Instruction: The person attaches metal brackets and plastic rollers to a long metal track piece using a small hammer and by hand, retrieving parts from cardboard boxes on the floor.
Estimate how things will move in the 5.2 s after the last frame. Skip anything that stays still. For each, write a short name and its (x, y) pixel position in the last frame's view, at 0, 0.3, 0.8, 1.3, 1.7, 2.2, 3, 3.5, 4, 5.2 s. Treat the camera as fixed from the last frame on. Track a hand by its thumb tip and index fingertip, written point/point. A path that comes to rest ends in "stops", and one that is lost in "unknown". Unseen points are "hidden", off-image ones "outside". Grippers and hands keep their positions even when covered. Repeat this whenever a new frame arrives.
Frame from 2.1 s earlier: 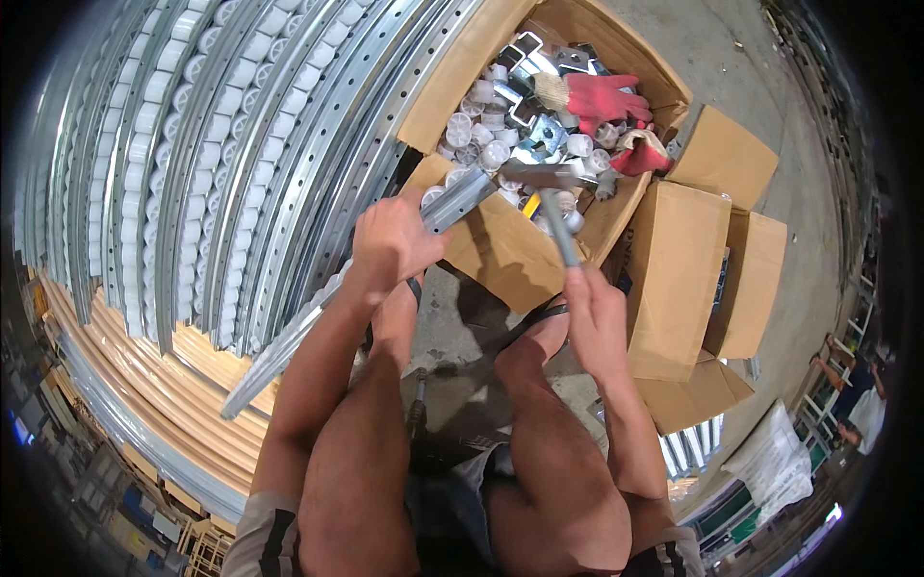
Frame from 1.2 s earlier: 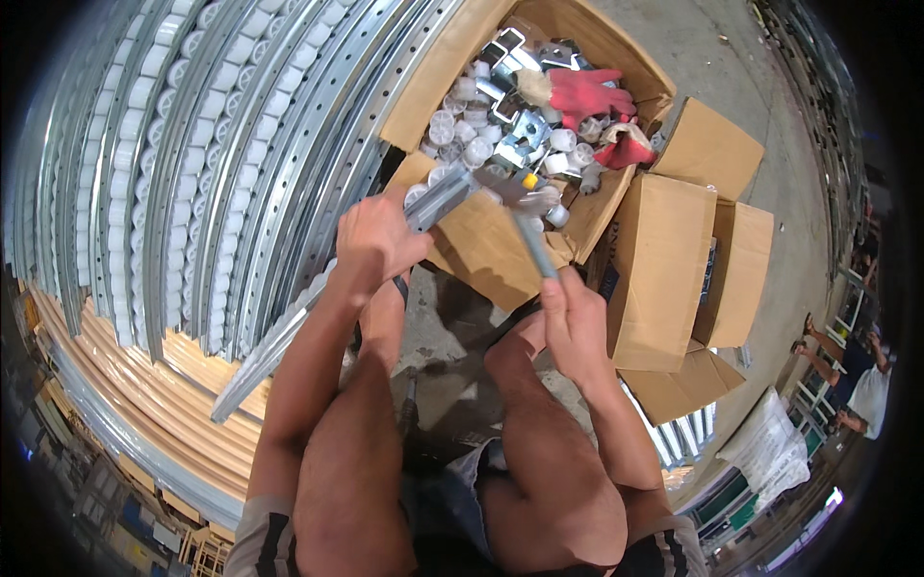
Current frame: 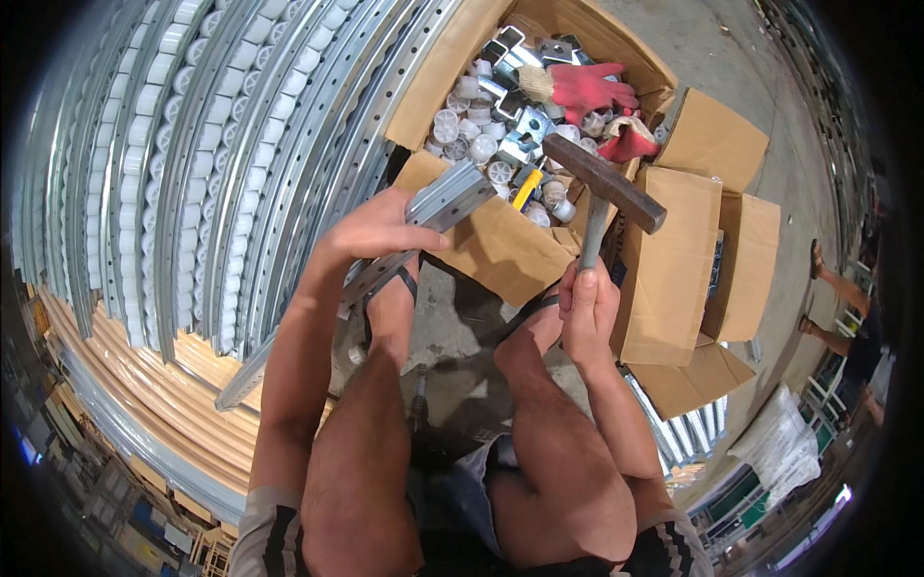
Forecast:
small hammer with metal handle: (595, 231) (581, 253) (594, 249) (592, 236) (593, 181) (626, 175) (599, 165) stops
metal track with white rollers: (354, 288) (357, 286) (358, 288) (367, 283) (347, 278) (345, 293) (346, 283) (353, 278) (359, 273) (371, 267)
metal end bracket: (525, 136) (525, 136) (525, 136) (525, 136) (525, 136) (525, 136) (518, 135) (547, 92) (528, 140) (510, 147)
left hand: (443, 243)/(435, 227) (446, 249)/(440, 239) (436, 263)/(432, 254) (422, 248)/(416, 226) (440, 219)/(404, 178) (451, 229)/(413, 211) (453, 223)/(418, 198) (466, 219)/(432, 180) (475, 204)/(443, 182) (494, 203)/(450, 174)
right hand: (585, 268)/(566, 287) (563, 281)/(560, 293) (590, 277)/(570, 314) (569, 262)/(549, 278) (579, 215)/(587, 213) (612, 182)/(629, 182) (531, 141)/(519, 125) (559, 114)/(558, 89) (525, 163)/(516, 130) (512, 162)/(498, 127)

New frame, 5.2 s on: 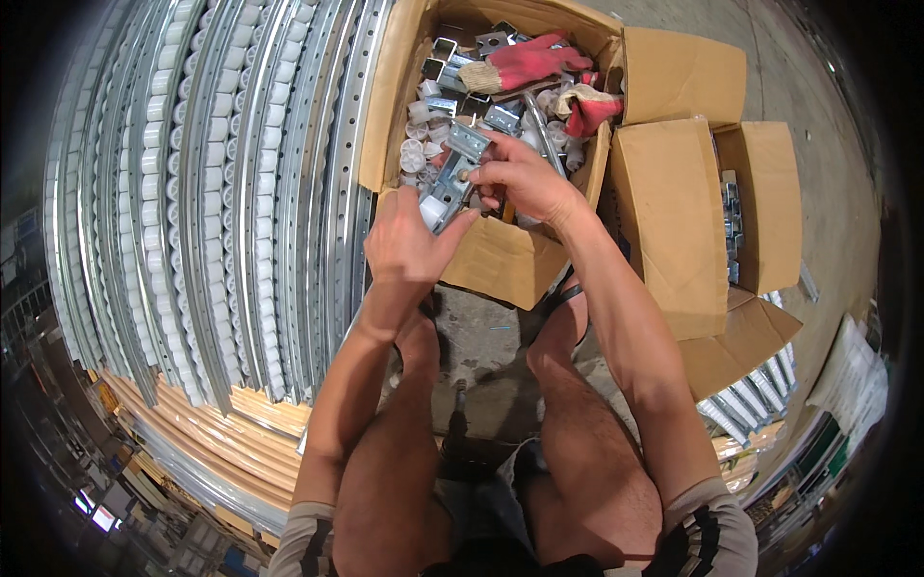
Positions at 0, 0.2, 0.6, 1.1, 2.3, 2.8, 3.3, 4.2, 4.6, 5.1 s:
small hammer with metal handle: (549, 147) (549, 147) (549, 147) (549, 147) (549, 147) (549, 147) (549, 147) (565, 203) (566, 154) (552, 139)
left hand: (469, 218)/(420, 203) (476, 211)/(423, 184) (482, 212)/(437, 175) (478, 205)/(439, 170) (483, 206)/(441, 164) (474, 200)/(439, 173) (473, 200)/(433, 175) (470, 196)/(427, 175) (465, 195)/(424, 175) (457, 198)/(418, 178)
right hand: (470, 175)/(451, 144) (467, 175)/(450, 145) (469, 179)/(455, 152) (469, 179)/(451, 150) (472, 182)/(452, 147) (470, 187)/(453, 160) (493, 155)/(478, 137) (539, 159)/(548, 135) (560, 149)/(560, 141) (585, 140)/(582, 152)

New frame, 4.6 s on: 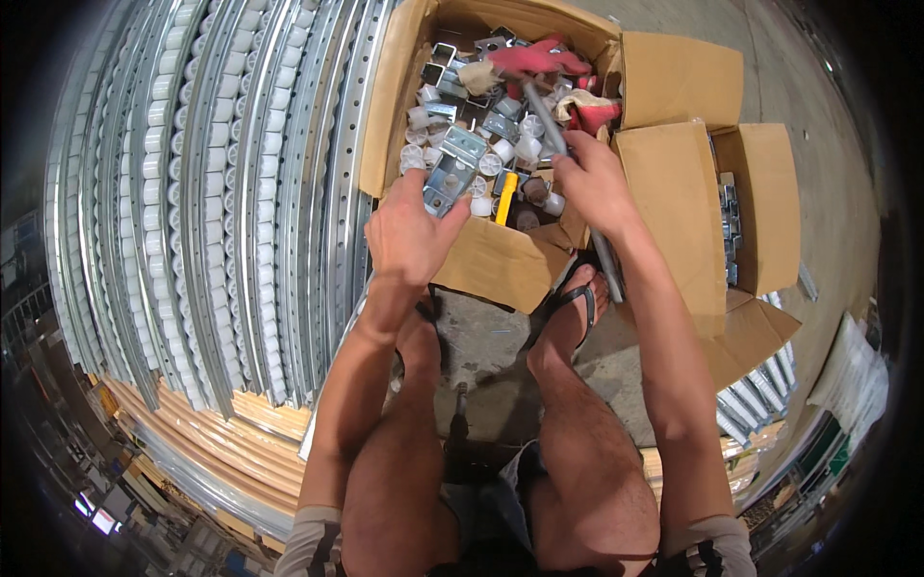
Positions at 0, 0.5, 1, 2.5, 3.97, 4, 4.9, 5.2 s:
small hammer with metal handle: (564, 159) (555, 144) (533, 166) (579, 127) (595, 114) (622, 100) (562, 201) (577, 165)
metal track with white rollers: (365, 303) (358, 307) (356, 309) (364, 312) (383, 308) (384, 301) (381, 313) (381, 309)
metal end bracket: (455, 167) (451, 168) (447, 173) (461, 178) (474, 179) (476, 172) (478, 194) (474, 178)
left hand: (465, 200)/(424, 180) (457, 203)/(418, 183) (456, 206)/(418, 192) (462, 214)/(422, 188) (414, 304)/(382, 297) (416, 304)/(384, 296) (421, 302)/(391, 293) (416, 291)/(387, 283)
right hand: (559, 153)/(558, 145) (583, 145)/(580, 156) (560, 168)/(560, 180) (573, 160)/(571, 170) (603, 152)/(597, 159) (610, 143)/(605, 155) (575, 215)/(574, 201) (584, 189)/(586, 174)

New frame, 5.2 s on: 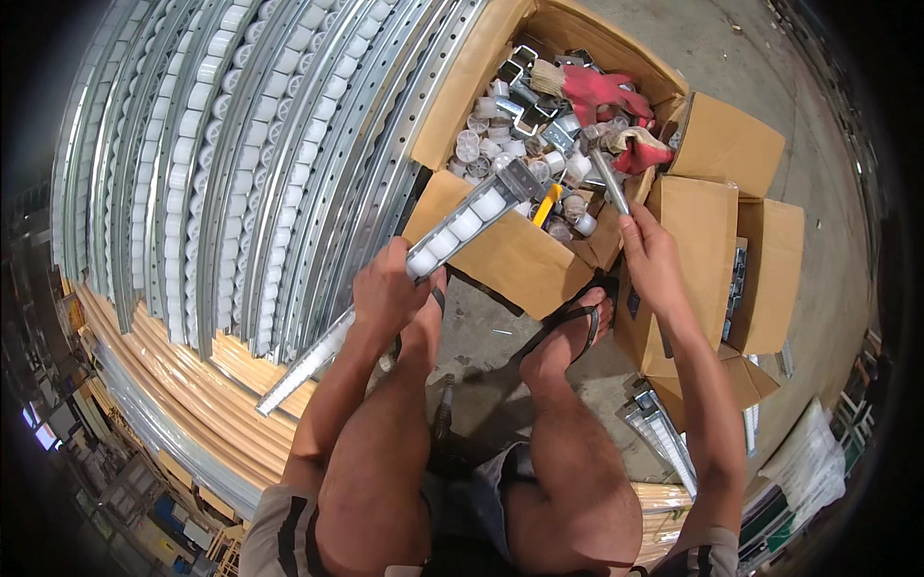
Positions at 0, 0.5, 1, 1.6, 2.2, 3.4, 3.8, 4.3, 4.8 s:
metal track with white rollers: (396, 283) (382, 286) (429, 291) (509, 280) (858, 397) (680, 446) (674, 429) (680, 438) (734, 457)
metal end bracket: (518, 180) (511, 167) (622, 175) (852, 432) hidden (719, 508) (714, 498) (722, 494) hidden
left hand: (434, 273)/(408, 259) (364, 334)/(335, 304) (337, 367)/(321, 336) (668, 294)/(681, 264) unknown
right hand: (621, 218)/(623, 205) (604, 240)/(617, 202) (541, 314)/(511, 251) (587, 418)/(595, 398) (778, 324)/(781, 287) (694, 452)/(695, 439) (698, 417)/(680, 424) (699, 415)/(678, 417) (753, 321)/(753, 321)

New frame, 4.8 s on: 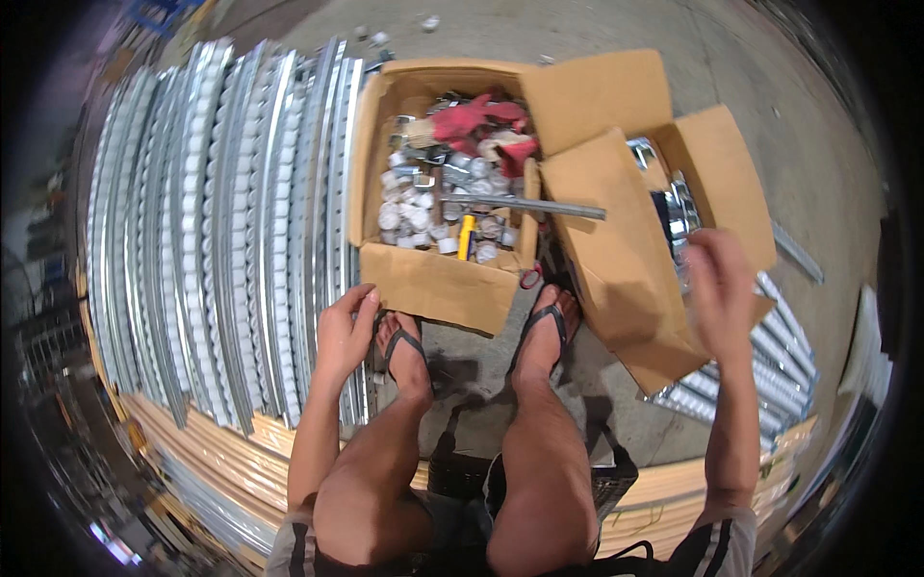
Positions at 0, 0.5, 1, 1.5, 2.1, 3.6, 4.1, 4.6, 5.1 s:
metal track with white rollers: (315, 231) (315, 231) (333, 206) (347, 243) (398, 271) (192, 327) (241, 344) (279, 348) (328, 337)
left hand: (376, 299)/(370, 288) (326, 303)/(297, 293) (329, 305)/(304, 300) (328, 406)/(333, 382) (357, 397)/(360, 392) (159, 323)/(170, 316) (187, 332)/(197, 329) (227, 346)/(244, 335) (292, 324)/(310, 310)
right hand: (687, 250)/(694, 250) (507, 229)/(510, 202) (506, 227)/(513, 205) (504, 227)/(509, 208) (501, 226)/(506, 202) (457, 259)/(455, 252) (426, 304)/(425, 287) (375, 311)/(397, 281) (436, 245)/(446, 229)

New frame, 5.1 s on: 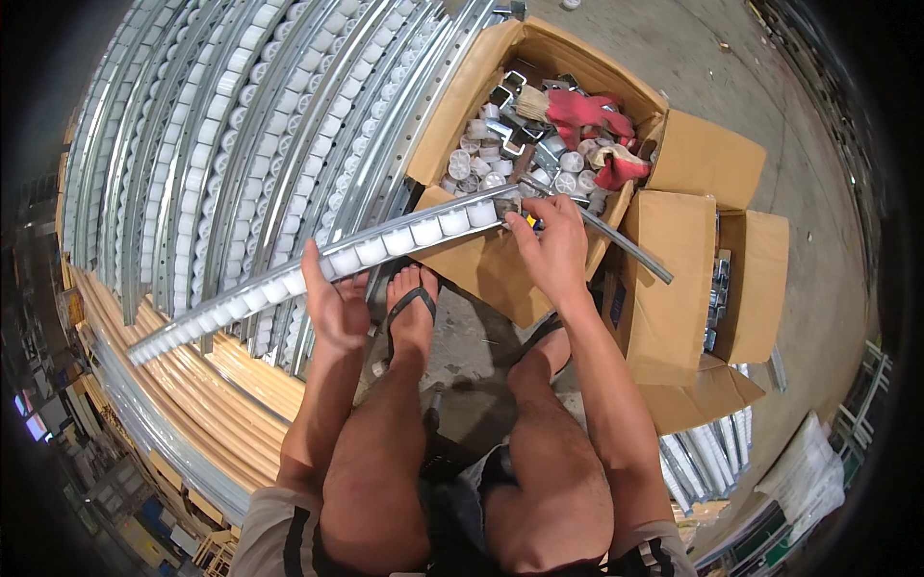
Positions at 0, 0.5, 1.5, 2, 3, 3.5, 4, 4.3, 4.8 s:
metal track with white rollers: (326, 265) (346, 284) (377, 297) (374, 296) (371, 290) (368, 298) (367, 290) (365, 295) (367, 299)
yellow-handled screwdriver: (531, 221) (531, 221) (531, 221) (531, 215) (536, 232) (532, 233) (528, 298) (564, 280) (534, 243)
left hand: (310, 244)/(333, 233) (325, 263)/(352, 262) (366, 320)/(373, 325) (413, 289)/(395, 269) (423, 274)/(401, 262) stops
right hand: (513, 218)/(524, 207) (520, 214)/(521, 205) (570, 235)/(570, 233) (519, 215)/(541, 221) (584, 261)/(568, 230) (580, 267)/(560, 241) (522, 315)/(531, 296) (572, 298)/(571, 266) (568, 265)/(556, 242)

